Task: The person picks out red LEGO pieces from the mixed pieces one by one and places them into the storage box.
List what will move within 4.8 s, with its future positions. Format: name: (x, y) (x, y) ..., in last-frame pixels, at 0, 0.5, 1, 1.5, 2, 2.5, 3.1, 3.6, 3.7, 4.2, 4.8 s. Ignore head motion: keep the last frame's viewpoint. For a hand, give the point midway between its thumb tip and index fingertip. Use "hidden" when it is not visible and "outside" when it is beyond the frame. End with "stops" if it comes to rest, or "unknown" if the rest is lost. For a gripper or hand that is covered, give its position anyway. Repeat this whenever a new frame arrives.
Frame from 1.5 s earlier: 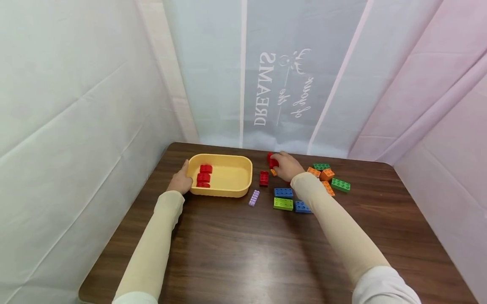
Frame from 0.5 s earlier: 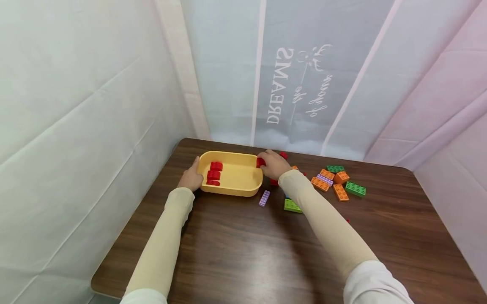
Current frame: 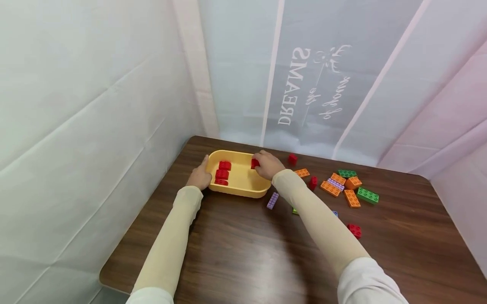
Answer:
small square red LEGO brick: (255, 164) (242, 166) (237, 168) stops
small square red LEGO brick: (355, 231) (355, 231) (355, 231) (355, 231) (355, 231) (355, 231) (355, 231) (355, 231) (355, 231) (356, 230) (349, 217)
right hand: (257, 164) (244, 167) (240, 167) (241, 170) (241, 170) (259, 166) (307, 181) (352, 216) (356, 222) (357, 233) (352, 224)

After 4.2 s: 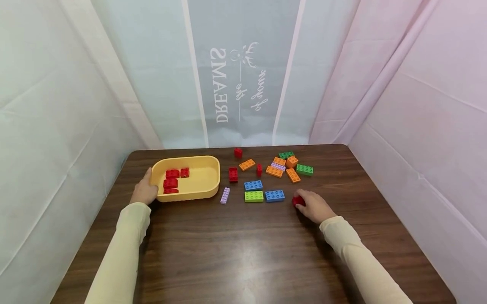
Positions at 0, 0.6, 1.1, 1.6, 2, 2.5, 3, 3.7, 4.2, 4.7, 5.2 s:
small square red LEGO brick: (298, 201) (290, 191) (281, 183) (269, 178) (261, 176) (249, 173) (235, 171) (212, 174) (195, 176) (187, 182) (184, 184)
right hand: (300, 204) (294, 196) (286, 189) (274, 186) (265, 182) (252, 179) (237, 176) (215, 179) (198, 180) (190, 186) (187, 186)

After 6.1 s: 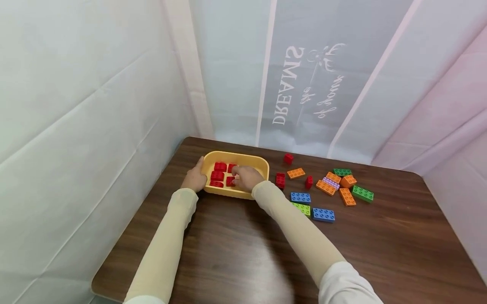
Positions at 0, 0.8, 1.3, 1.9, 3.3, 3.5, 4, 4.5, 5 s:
large rectangular red LEGO brick: (280, 181) (280, 181) (280, 181) (281, 182) (283, 182) (283, 181) (282, 178) (274, 175) (262, 172)
right hand: (236, 181) (264, 171) (288, 178) (283, 187) (285, 187) (285, 185) (283, 182) (276, 179) (263, 177)

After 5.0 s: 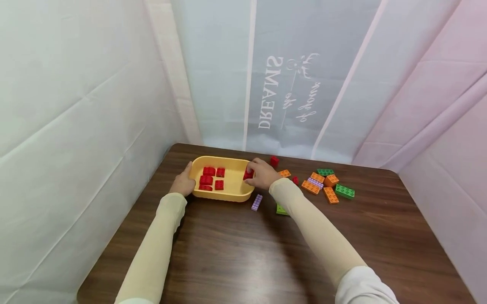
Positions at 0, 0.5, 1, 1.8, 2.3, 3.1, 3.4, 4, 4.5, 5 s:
large rectangular red LEGO brick: (249, 174) (242, 175) (235, 176) (231, 180) stops
right hand: (250, 179) (244, 181) (237, 182) (234, 185) (234, 178) (278, 161) stops

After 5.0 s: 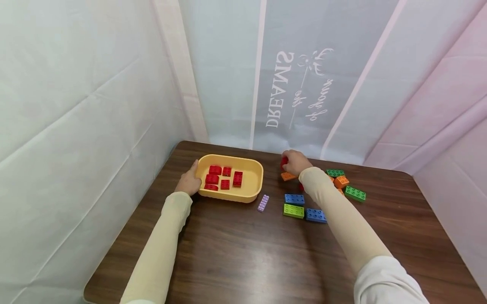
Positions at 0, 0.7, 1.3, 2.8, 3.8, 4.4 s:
narrow red LEGO brick: (284, 161) (269, 161) (255, 163) (247, 172) stops
right hand: (287, 162) (271, 161) (257, 163) (249, 174) (293, 171) (307, 184)

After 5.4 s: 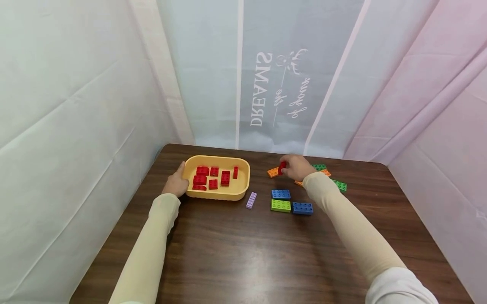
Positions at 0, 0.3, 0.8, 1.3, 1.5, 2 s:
narrow red LEGO brick: (282, 167) (276, 168) (261, 169) (244, 172) (237, 176) (234, 183)
right hand: (285, 166) (279, 167) (264, 168) (245, 171) (239, 175) (235, 183)

